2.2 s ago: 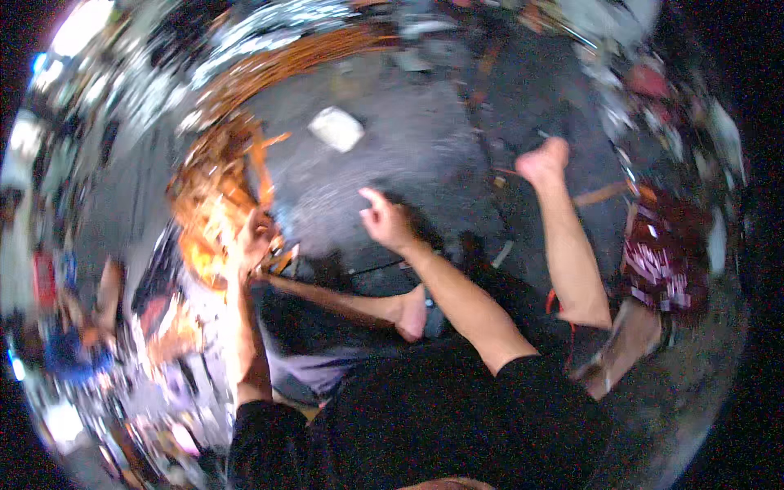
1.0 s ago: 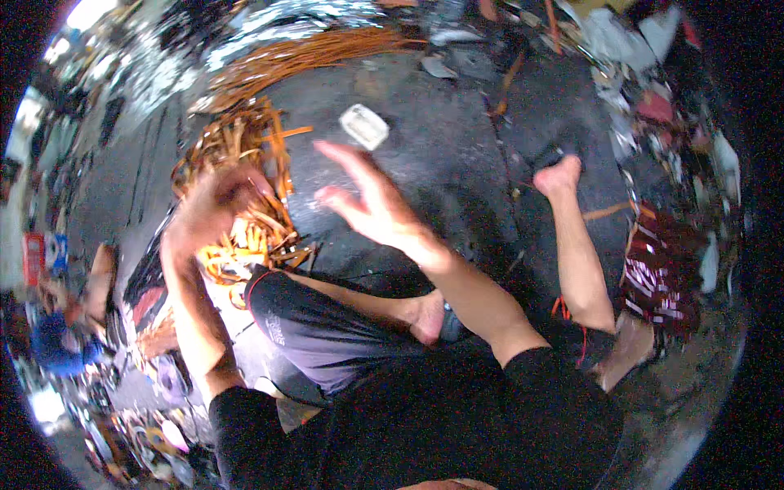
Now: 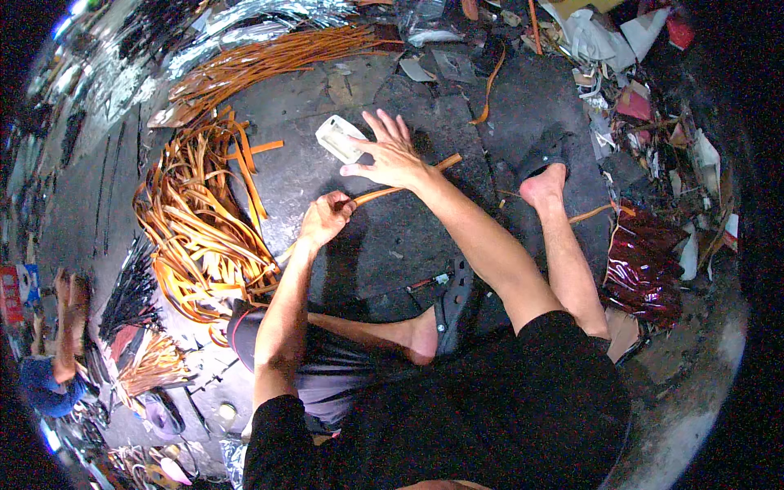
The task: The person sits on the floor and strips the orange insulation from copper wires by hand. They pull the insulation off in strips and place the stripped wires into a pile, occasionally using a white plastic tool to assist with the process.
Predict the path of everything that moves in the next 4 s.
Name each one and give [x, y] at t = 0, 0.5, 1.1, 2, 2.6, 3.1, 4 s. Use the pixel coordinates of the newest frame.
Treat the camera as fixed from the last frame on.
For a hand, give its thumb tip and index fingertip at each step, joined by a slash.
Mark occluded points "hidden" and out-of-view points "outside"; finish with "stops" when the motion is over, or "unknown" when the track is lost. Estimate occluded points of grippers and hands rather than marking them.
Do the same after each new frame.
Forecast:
orange strip: [353, 203] [351, 202] [349, 204] [353, 205] [333, 228] [351, 209] [352, 200]
left hand: [352, 205]/[348, 207] [347, 205]/[346, 209] [340, 208]/[342, 208] [348, 217]/[343, 209] [250, 357]/[238, 344] [335, 223]/[328, 212] [336, 213]/[336, 206]
right hand: [347, 172]/[347, 136] [385, 148]/[388, 139] [410, 204]/[404, 180] [403, 204]/[432, 174] [415, 209]/[439, 178] [442, 178]/[456, 157] [344, 171]/[355, 148]

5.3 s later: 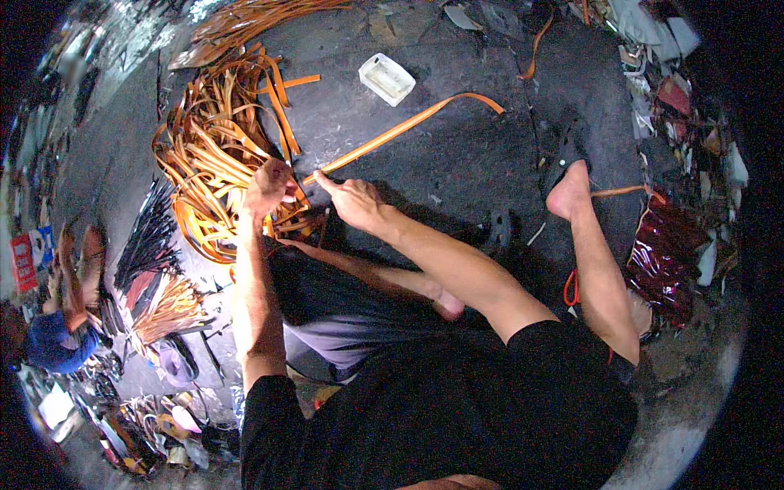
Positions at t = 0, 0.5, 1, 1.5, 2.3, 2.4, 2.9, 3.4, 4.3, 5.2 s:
orange strip: [374, 143] [401, 125] [468, 97] outside [517, 31] stops
left hand: [289, 169]/[290, 172] [323, 170]/[326, 161] [409, 86]/[414, 82] unknown
right hand: [333, 192]/[316, 170] [418, 170]/[416, 149] [457, 152]/[470, 134] [455, 149]/[471, 131] [440, 152]/[462, 124] [428, 146]/[461, 109] [381, 91]/[410, 46] [410, 145]/[433, 102] [487, 100]/[488, 81] [412, 80]/[421, 76]

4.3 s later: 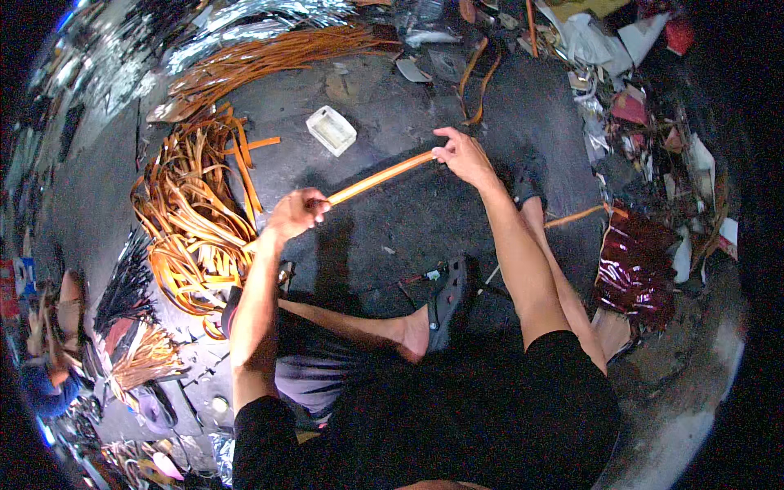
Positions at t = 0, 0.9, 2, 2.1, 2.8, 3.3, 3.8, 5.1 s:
orange strip: [337, 198] [342, 190] [347, 184] [344, 191] [349, 187] [343, 193] [376, 178] [454, 106]
left hand: [322, 207]/[324, 209] [329, 200]/[331, 195] [339, 195]/[341, 192] [332, 200]/[337, 195] [323, 206]/[330, 198] [254, 225]/[260, 209] [296, 232]/[301, 221] [425, 134]/[411, 127]
right hand: [435, 152]/[437, 133] [364, 140]/[373, 135] [343, 162]/[352, 130] [342, 162]/[347, 134] [393, 192]/[394, 166] [290, 253]/[273, 228] [450, 196]/[455, 182] [432, 197]/[453, 181]

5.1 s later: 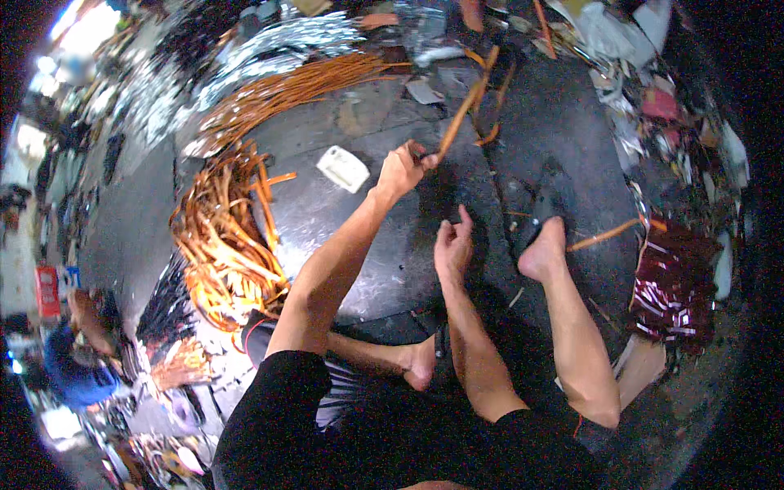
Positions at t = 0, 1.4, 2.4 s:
left hand: [432, 159]/[418, 152] [257, 183]/[256, 187] [321, 235]/[319, 237]
right hand: [445, 223]/[465, 205] [441, 229]/[457, 208] [450, 205]/[443, 186]

